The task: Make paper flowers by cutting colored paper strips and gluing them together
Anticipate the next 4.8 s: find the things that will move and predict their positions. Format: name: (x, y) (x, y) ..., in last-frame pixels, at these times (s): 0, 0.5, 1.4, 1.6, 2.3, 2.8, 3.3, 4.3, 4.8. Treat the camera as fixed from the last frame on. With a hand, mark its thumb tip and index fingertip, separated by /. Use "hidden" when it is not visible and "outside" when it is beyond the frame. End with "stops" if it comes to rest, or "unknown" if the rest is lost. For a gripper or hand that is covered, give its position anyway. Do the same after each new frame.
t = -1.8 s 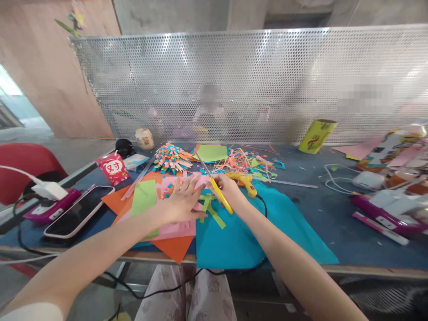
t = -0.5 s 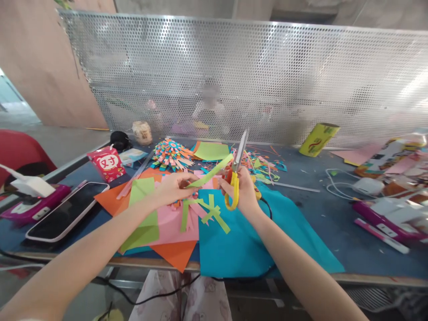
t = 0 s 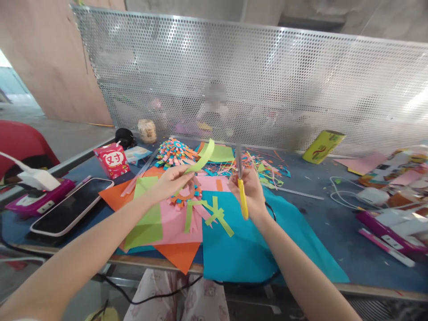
yellow-handled scissors: (241, 183) (240, 178) (250, 175) (239, 179) (224, 195) (226, 197) (223, 202) (225, 199) (226, 196)
green paper strip: (204, 158) (206, 188) (213, 175) (208, 185) (174, 153) (188, 163) (192, 189) (195, 183) (191, 186)
left hand: (197, 173)/(198, 182) (190, 192)/(184, 201) (203, 182)/(206, 192) (205, 181)/(204, 186) (185, 164)/(183, 168) (189, 173)/(191, 169) (191, 186)/(191, 153) (189, 187)/(192, 167) (191, 185)/(193, 175)
right hand: (224, 183)/(239, 179) (220, 186)/(233, 178) (224, 182)/(233, 183) (215, 188)/(226, 184) (214, 202)/(223, 197) (216, 204)/(227, 199) (214, 209)/(226, 204) (215, 205)/(228, 200) (216, 202)/(229, 200)

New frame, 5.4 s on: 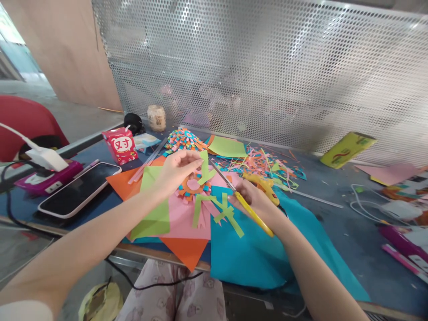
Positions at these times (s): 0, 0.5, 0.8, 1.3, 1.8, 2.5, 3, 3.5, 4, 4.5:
green paper strip: (205, 168) (207, 162) (207, 162) (208, 162) (207, 162) (207, 163) (208, 165) (212, 168) (214, 173) (217, 176)
left hand: (203, 162)/(200, 160) (202, 161)/(196, 156) (203, 162)/(199, 158) (203, 162)/(199, 158) (203, 161)/(198, 158) (205, 163)/(200, 162) (207, 167)/(202, 164) (211, 170)/(204, 166) (213, 173)/(206, 170) (217, 177)/(209, 174)

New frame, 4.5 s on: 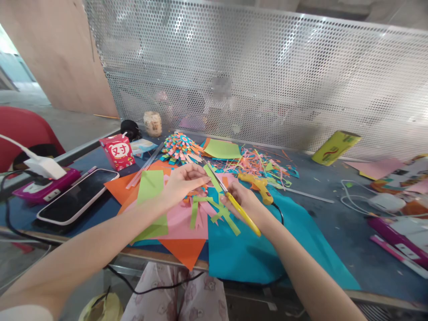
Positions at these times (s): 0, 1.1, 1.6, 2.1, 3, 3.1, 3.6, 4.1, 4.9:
yellow-handled scissors: (228, 194) (240, 181) (253, 173) (251, 175) (245, 178) (248, 177) (241, 185) (234, 192) (234, 193)
green paper strip: hidden hidden hidden hidden (230, 178) (230, 179) (203, 153) (189, 146) (190, 147)
left hand: (212, 178)/(204, 175) (201, 192)/(205, 190) (209, 185)/(209, 187) (239, 161)/(240, 158) (228, 192)/(216, 192) (227, 196)/(218, 197) (209, 167)/(204, 170) (203, 161)/(200, 164) (204, 163)/(201, 166)
right hand: (218, 198)/(229, 197) (231, 180)/(244, 185) (245, 169)/(254, 176) unknown

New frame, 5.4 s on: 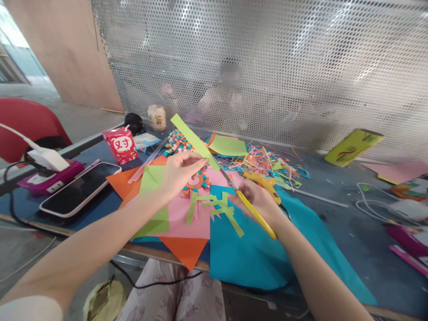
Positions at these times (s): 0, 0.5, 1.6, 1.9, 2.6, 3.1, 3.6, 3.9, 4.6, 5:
green paper strip: (195, 141) (199, 144) (196, 143) (197, 144) (201, 149) (203, 150) (205, 154) (206, 155) (209, 159) (210, 162)
left hand: (208, 160)/(205, 163) (210, 164)/(207, 166) (209, 163)/(205, 165) (209, 163)/(206, 165) (210, 163)/(207, 167) (209, 162)/(208, 170) (211, 164)/(209, 174) (213, 165)/(211, 175) (212, 161)/(208, 171) (212, 164)/(207, 175)

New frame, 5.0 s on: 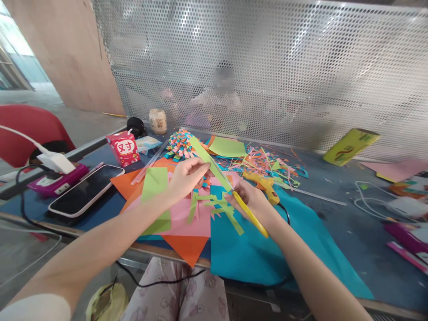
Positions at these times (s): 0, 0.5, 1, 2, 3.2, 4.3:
green paper strip: (210, 163) (213, 166) (216, 171) (215, 170) (217, 170) (216, 174)
left hand: (211, 164)/(207, 175) (213, 166)/(210, 177) (219, 170)/(213, 180) (208, 161)/(207, 175) (213, 167)/(210, 179) (218, 176)/(211, 186)

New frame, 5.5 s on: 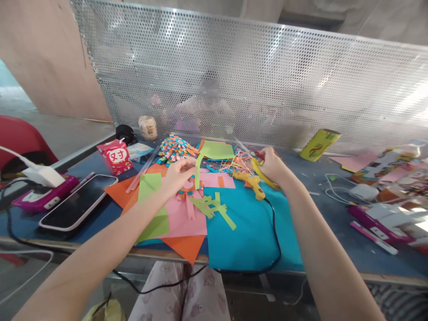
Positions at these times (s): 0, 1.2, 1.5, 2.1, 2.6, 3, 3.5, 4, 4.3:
yellow-handled scissors: (255, 160) (230, 188) (234, 190) (234, 188) (228, 189) (229, 190) (233, 189) (256, 180) (256, 182)
green paper strip: (199, 168) (210, 172) hidden hidden hidden hidden hidden hidden hidden
green paper sheet: (152, 207) (152, 207) (152, 207) (152, 207) (152, 209) (168, 217) (159, 198) (228, 175) (232, 182)
left hand: (198, 169)/(198, 168) (207, 176)/(194, 160) (211, 191)/(204, 178) (185, 186)/(182, 178) (160, 214)/(155, 193) (165, 212)/(149, 187) (155, 198)/(146, 178) (225, 176)/(219, 156) (217, 171)/(217, 187)
right hand: (246, 164)/(256, 156) (222, 193)/(232, 187) (227, 196)/(239, 192) (229, 189)/(239, 188) (224, 191)/(233, 189) (224, 192)/(233, 189) (223, 192)/(233, 188) (235, 185)/(244, 176) (234, 184)/(249, 176)

